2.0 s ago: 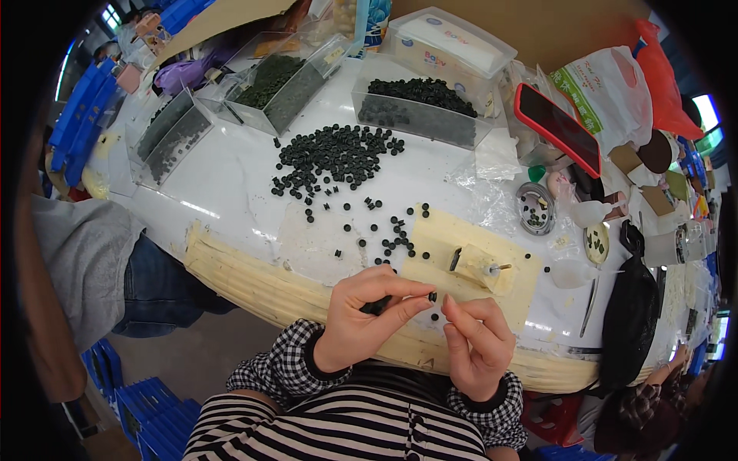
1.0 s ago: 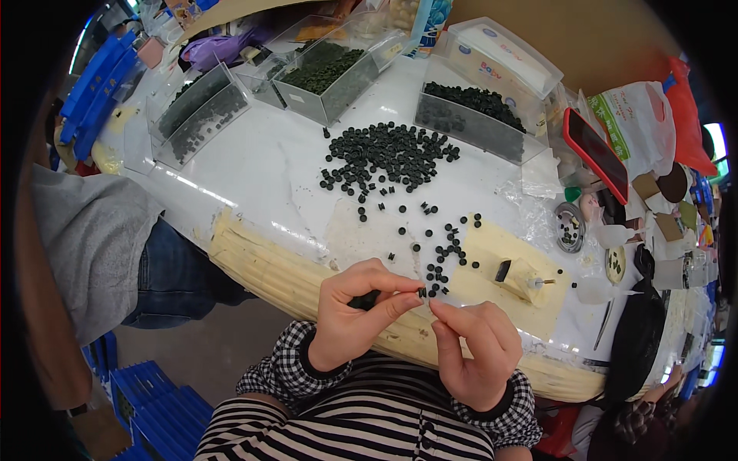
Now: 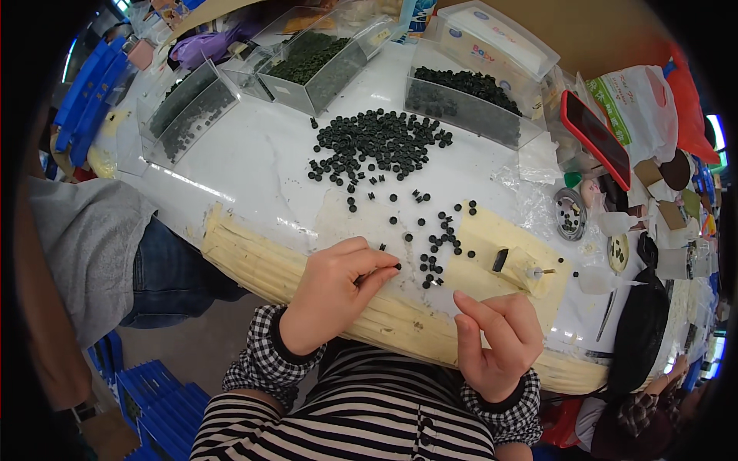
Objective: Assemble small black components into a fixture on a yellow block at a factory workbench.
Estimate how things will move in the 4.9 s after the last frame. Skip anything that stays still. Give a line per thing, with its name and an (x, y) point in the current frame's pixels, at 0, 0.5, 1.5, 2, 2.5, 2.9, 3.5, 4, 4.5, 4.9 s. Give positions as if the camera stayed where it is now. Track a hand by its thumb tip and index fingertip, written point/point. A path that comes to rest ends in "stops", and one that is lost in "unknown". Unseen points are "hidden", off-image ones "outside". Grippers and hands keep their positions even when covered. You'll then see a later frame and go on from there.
small black wheel: (398, 266) (395, 269) (395, 269) (395, 269) (395, 269) (407, 285) (439, 307) (440, 293) (441, 294) (440, 302)
handful of small black parts: (359, 280) (359, 288) (324, 271) (326, 275) (317, 281) (326, 287) (382, 300) (378, 299) (377, 305) (377, 311)
left hand: (391, 273)/(394, 259) (393, 285)/(400, 265) (362, 267)/(371, 252) (367, 268)/(377, 253) (354, 274)/(362, 261) (375, 287)/(385, 271) (429, 309)/(442, 296) (427, 301)/(437, 280) (428, 300)/(439, 281) (429, 310)/(437, 291)
right hand: (453, 316)/(462, 295) (438, 321)/(447, 306) (399, 340)/(424, 318) (408, 284)/(414, 271) (394, 294)/(396, 275) (410, 295)/(412, 276) (447, 315)/(445, 293) (441, 317)/(445, 293) (442, 316)/(446, 292) (443, 323)/(444, 301)

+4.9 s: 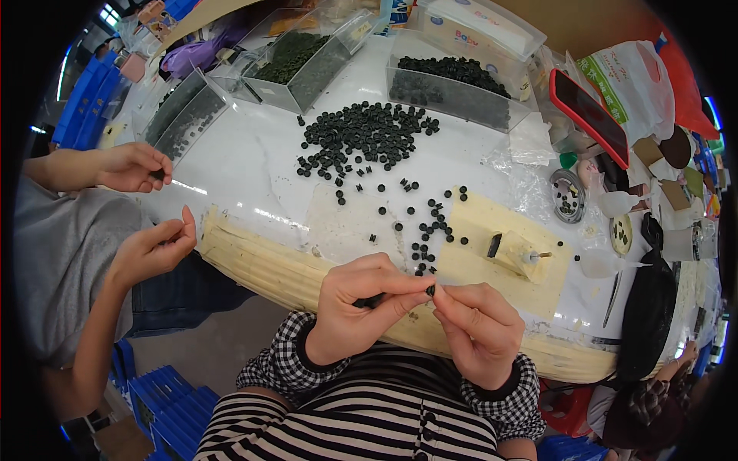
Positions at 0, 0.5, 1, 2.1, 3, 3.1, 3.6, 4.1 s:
small black wheel: (431, 290) (435, 290) (436, 291) (435, 293) (434, 299) (434, 301) (431, 300) (446, 298)
left hand: (422, 299)/(428, 279) (422, 299)/(431, 278) (424, 299)/(432, 280) (421, 298)/(432, 281) (424, 308)/(435, 289) (423, 310)/(436, 291) (422, 308)/(433, 293) (432, 307)/(441, 289)

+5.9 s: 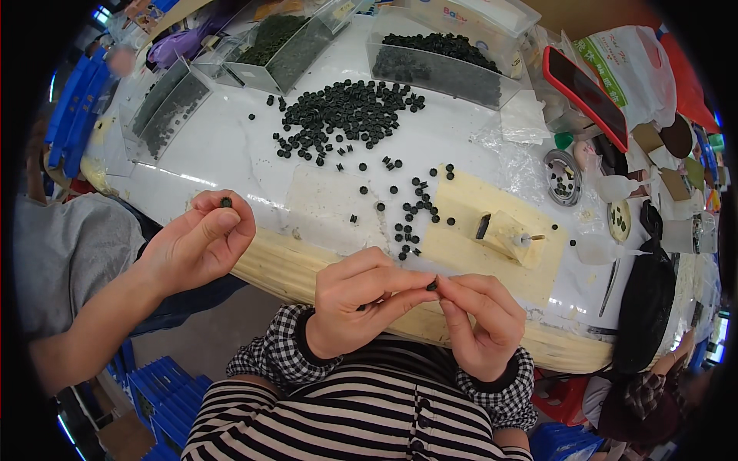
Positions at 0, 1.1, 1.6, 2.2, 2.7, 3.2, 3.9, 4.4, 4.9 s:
small black wheel: (432, 286) hidden (295, 206) stops
handful of small black parts: (362, 307) (288, 239) (392, 276) (413, 293) (421, 301) (407, 296) (422, 284) (411, 281) (410, 284)
left hand: (425, 295)/(427, 272) (314, 210)/(344, 209) (384, 243)/(424, 231) (410, 250)/(453, 261) (450, 300)/(469, 307) (429, 259)/(459, 281) (448, 288)/(465, 283) (453, 294)/(461, 282) (451, 289)/(463, 281)
right hand: (444, 299)/(440, 277) (451, 294)/(449, 274) (460, 303)/(468, 292) (461, 300)/(466, 286) (465, 316)/(473, 298) (468, 301)/(480, 293) (464, 300)/(475, 288) (466, 296)/(476, 284) (467, 294)/(477, 281)

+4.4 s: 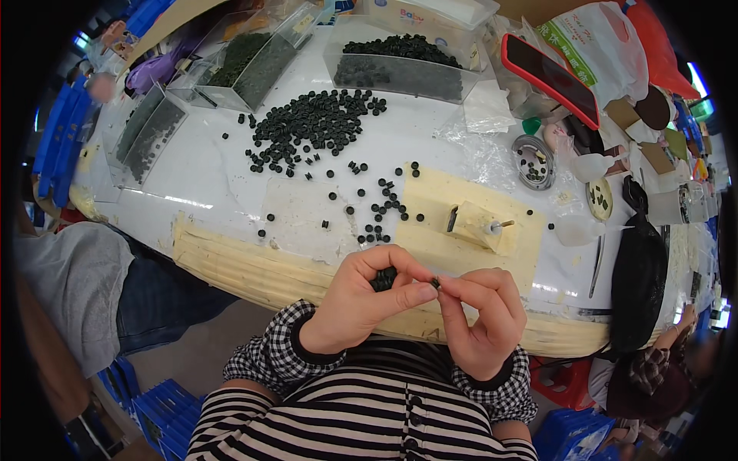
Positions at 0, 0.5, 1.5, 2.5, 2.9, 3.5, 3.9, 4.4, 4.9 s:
small black wheel: (435, 282) (436, 279) (442, 281) (436, 263) stops
handful of small black parts: (384, 279) (383, 281) (379, 301) (390, 269) (391, 269) (394, 272) (393, 271) (379, 275) (373, 280)
thin brass-handled needle: (505, 224) (505, 224) (505, 224) (505, 225) (506, 262) (468, 263) (467, 263) (512, 233) (500, 236)
left hand: (427, 288)/(434, 276) (424, 283)/(436, 274) (427, 292)/(438, 269) (419, 268)/(436, 259) (417, 270)/(434, 261) (418, 274)/(436, 263) (418, 273)/(435, 260) (427, 277)/(432, 258) (423, 277)/(428, 258)
right hand: (441, 289)/(446, 275) (442, 287)/(447, 272) (444, 287)/(453, 272) (516, 231)/(525, 208) (518, 256)/(526, 249) (487, 257)/(482, 251) (486, 258)/(481, 253) (525, 235)/(530, 233) (458, 290)/(462, 261)

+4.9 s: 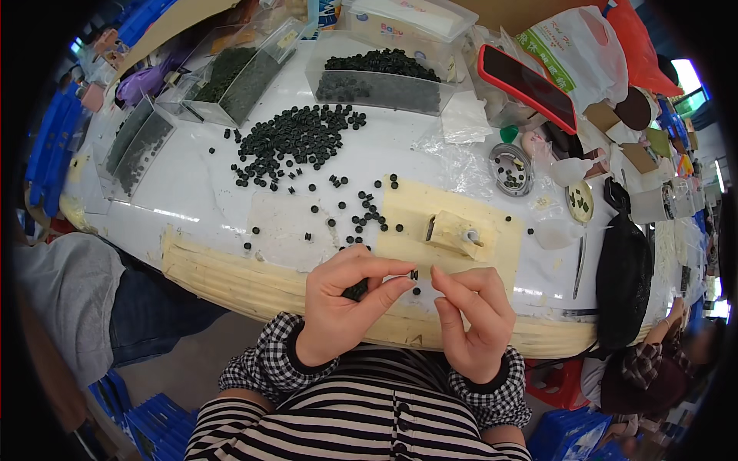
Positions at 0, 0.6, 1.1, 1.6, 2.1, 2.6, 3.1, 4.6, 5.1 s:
right hand: (439, 296)/(440, 268) (425, 297)/(425, 270) (423, 299)/(422, 272) (425, 299)/(424, 272) (444, 293)/(451, 286) (425, 301)/(426, 276) stops

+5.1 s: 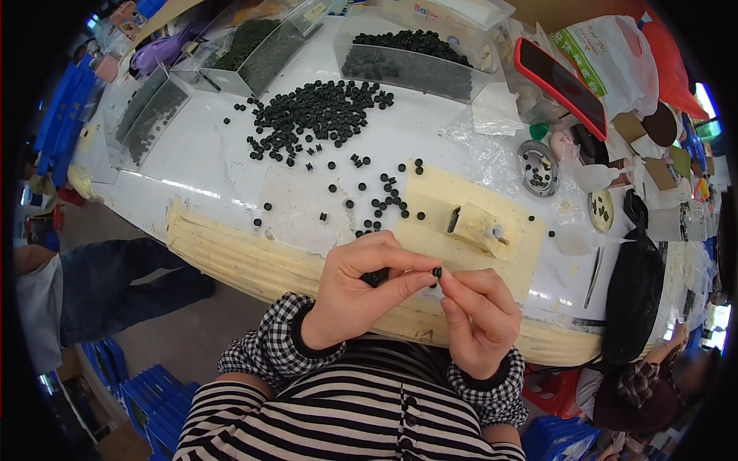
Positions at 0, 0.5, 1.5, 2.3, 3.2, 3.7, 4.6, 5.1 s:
handful of small black parts: (375, 278) (375, 278) (374, 277) (373, 281) (373, 278) (299, 235) (359, 267) (397, 289)
left hand: (424, 279)/(432, 264) (425, 280)/(431, 264) (424, 280)/(432, 263) (425, 280)/(435, 260) (420, 275)/(429, 255) (302, 196)/(326, 181) (356, 235)/(396, 210) (407, 254)/(437, 248)

